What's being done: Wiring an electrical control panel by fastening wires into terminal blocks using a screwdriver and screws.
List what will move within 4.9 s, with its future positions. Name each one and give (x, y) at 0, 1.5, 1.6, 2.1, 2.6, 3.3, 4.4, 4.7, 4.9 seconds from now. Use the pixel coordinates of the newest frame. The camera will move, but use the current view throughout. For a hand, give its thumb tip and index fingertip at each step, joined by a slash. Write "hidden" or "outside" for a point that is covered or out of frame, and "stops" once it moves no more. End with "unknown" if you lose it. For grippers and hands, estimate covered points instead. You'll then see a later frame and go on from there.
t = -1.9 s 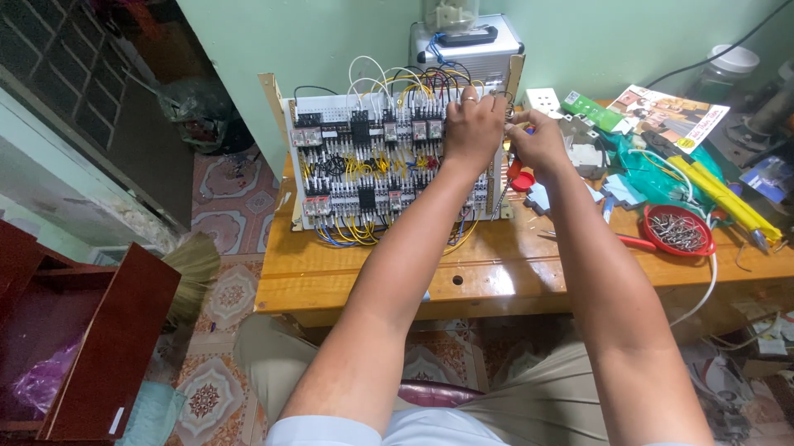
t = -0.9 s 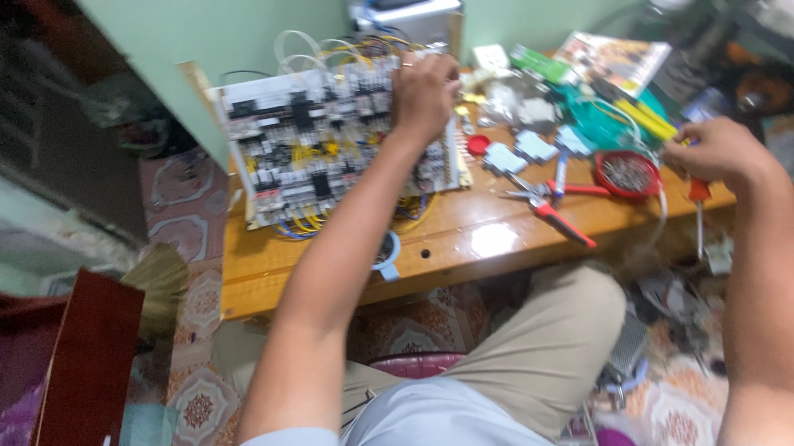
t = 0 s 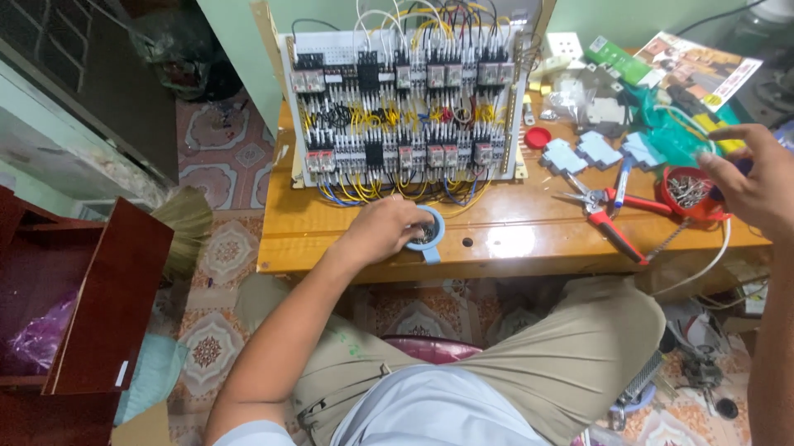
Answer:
orange and blue screwdriver: (710, 202) (567, 65) (567, 65) (569, 66) (559, 56) (556, 56) (555, 57) (549, 59) (549, 59)
left hand: (419, 232)/(429, 226) (519, 60)/(520, 62) (519, 58)/(517, 66) (522, 58)/(516, 69) (529, 54)/(527, 60) (529, 55)/(527, 59) (527, 48)/(522, 60) (522, 49)/(524, 51) (524, 49)/(525, 52)
right hand: (702, 155)/(715, 137) (578, 64)/(578, 59) (576, 64)/(575, 59) (576, 65)/(575, 58) (552, 58)/(565, 51) (552, 58)/(557, 38) (554, 55)/(558, 33) (561, 63)/(555, 33) (560, 61)/(556, 32)

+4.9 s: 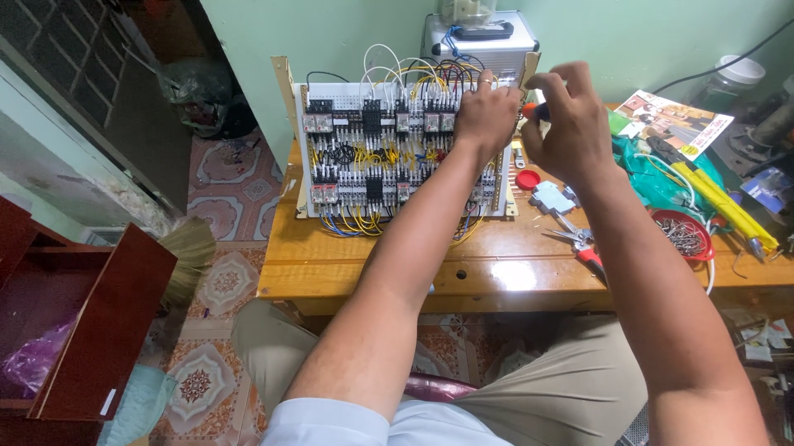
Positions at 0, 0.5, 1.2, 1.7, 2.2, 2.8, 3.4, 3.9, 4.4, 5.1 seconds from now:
orange and blue screwdriver: (530, 110) (530, 110) (531, 109) (535, 109) (531, 111) (533, 112) (533, 111) (533, 112) (584, 131) (541, 155)
right hand: (539, 112)/(535, 88) (535, 109)/(536, 88) (533, 105)/(536, 93) (539, 106)/(537, 85) (539, 105)/(541, 86) (538, 103)/(545, 87) (539, 111)/(543, 91) (540, 112)/(539, 97) (607, 105)/(609, 96) (547, 124)/(543, 128)

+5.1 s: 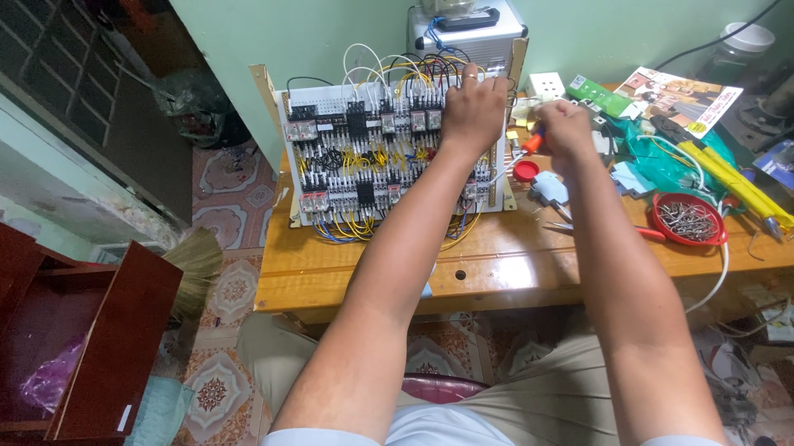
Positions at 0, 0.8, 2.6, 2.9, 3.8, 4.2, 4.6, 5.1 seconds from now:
orange and blue screwdriver: (532, 144) (739, 255) (708, 221) (566, 120) (541, 104) (536, 104) (523, 99) (512, 88)
left hand: (493, 93)/(500, 88) (484, 93)/(495, 91) (457, 193)/(455, 176) (506, 115)/(514, 82) (486, 94)/(498, 100) stops
right hand: (537, 111)/(533, 116) (711, 215)/(722, 235) (723, 220)/(715, 206) (573, 118)/(585, 121) (540, 97)/(548, 106) (538, 97)/(546, 104) (528, 97)/(526, 103) (509, 83)/(511, 67)

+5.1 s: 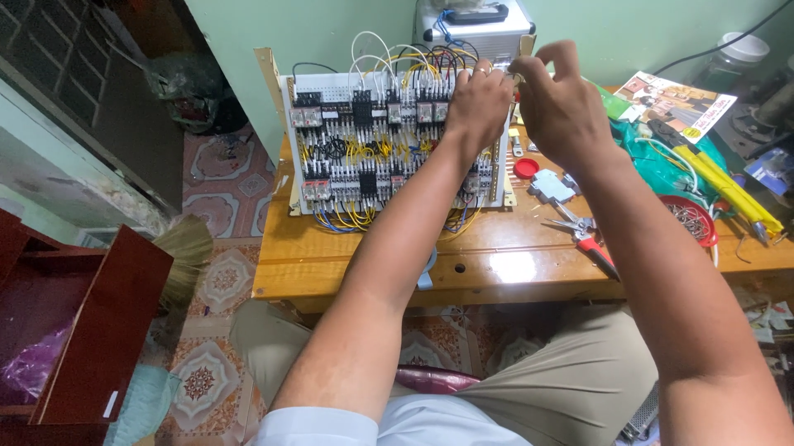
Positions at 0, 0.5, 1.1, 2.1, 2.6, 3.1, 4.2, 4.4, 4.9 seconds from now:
left hand: (495, 92)/(505, 100) (492, 93)/(508, 96) (502, 90)/(506, 97) (503, 100)/(505, 97) (509, 87)/(507, 93) (510, 88)/(508, 91) (509, 86)/(510, 86) (513, 90)/(508, 87) (505, 87)/(508, 87)
right hand: (518, 82)/(521, 66) (526, 87)/(524, 70) (517, 89)/(526, 73) (528, 93)/(527, 71) (531, 94)/(527, 67) (517, 90)/(523, 73) (533, 92)/(530, 69) stops

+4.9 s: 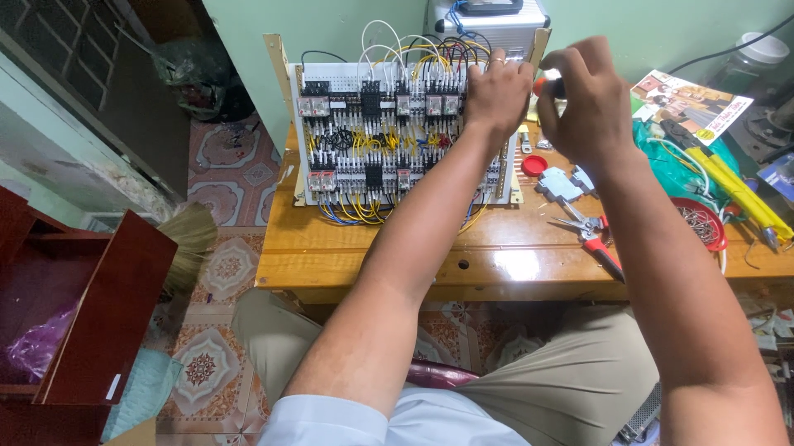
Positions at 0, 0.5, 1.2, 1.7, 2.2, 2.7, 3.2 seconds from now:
orange and blue screwdriver: (540, 87) (595, 79) (544, 144) (584, 152) (747, 245) (733, 208) (639, 151)
left hand: (520, 82)/(523, 82) (521, 79)/(521, 87) (525, 83)/(521, 89) (525, 89)/(521, 98) (528, 84)/(534, 75) (442, 237)/(442, 233) (424, 255)/(421, 250)
right hand: (549, 84)/(551, 68) (620, 59)/(641, 38) (533, 91)/(533, 93) (572, 102)/(575, 105) (705, 207)/(709, 218) (724, 197)/(723, 162) (645, 128)/(672, 117)

